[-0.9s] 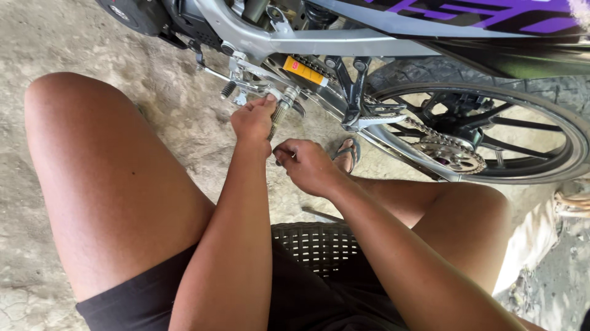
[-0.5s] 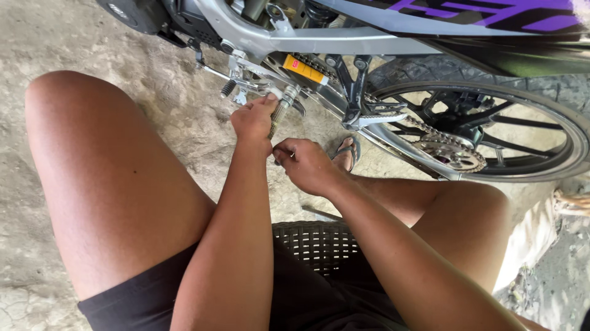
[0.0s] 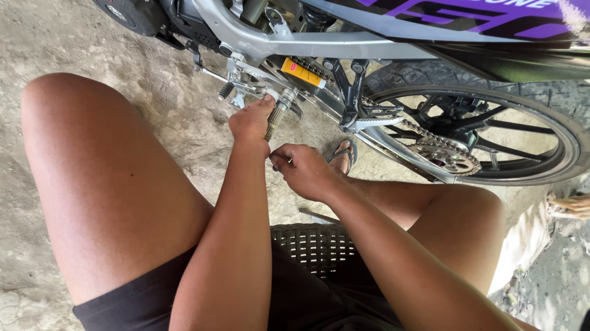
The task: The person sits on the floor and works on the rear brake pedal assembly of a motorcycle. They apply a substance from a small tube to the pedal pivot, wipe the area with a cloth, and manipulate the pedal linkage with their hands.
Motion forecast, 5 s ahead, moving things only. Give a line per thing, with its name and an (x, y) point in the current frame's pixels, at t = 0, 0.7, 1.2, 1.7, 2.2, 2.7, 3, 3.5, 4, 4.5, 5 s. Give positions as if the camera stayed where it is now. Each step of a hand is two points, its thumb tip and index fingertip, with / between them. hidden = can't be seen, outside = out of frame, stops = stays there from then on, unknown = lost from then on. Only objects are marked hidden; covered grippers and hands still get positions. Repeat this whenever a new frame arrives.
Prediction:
small white cloth: (272, 94) (274, 97) (271, 93) (275, 97) (275, 95) (279, 94) (270, 97) (275, 94) (265, 95) (254, 93) (256, 92)
left hand: (271, 96)/(270, 98) (273, 100)/(275, 102) (271, 99)/(268, 99) (275, 97)/(280, 100) (275, 97)/(279, 98) (278, 96)/(284, 98) (273, 99)/(278, 102) (277, 98)/(283, 99) (268, 97)/(271, 103) (257, 94)/(260, 98) (266, 95)/(262, 94)
right hand: (275, 160)/(275, 161) (269, 167)/(270, 168) (273, 168)/(273, 169) (271, 173)/(269, 170) (271, 175)/(270, 175) (270, 175)/(270, 175) (269, 172)/(271, 174) (273, 170)/(273, 172) (278, 171)/(280, 173) (277, 175)/(279, 176) (282, 174)/(284, 176)

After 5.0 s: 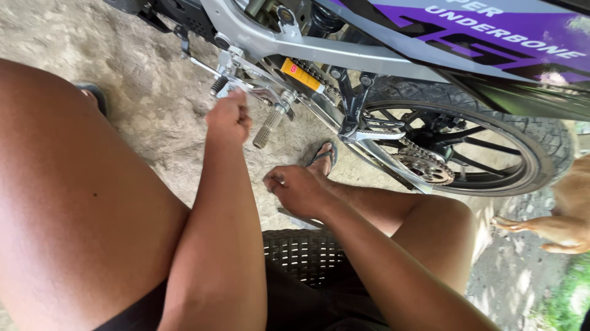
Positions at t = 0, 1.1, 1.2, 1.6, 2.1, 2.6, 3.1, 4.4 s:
small white cloth: (233, 87) (240, 97) (244, 96) (264, 101) (225, 93) (224, 90) (247, 93) (253, 92)
left hand: (244, 92)/(240, 91) (243, 100)/(245, 104) (248, 101)/(249, 103) (265, 104)/(261, 104) (234, 95)/(231, 99) (233, 92)/(233, 97) (249, 96)/(248, 101) (256, 98)/(253, 99)

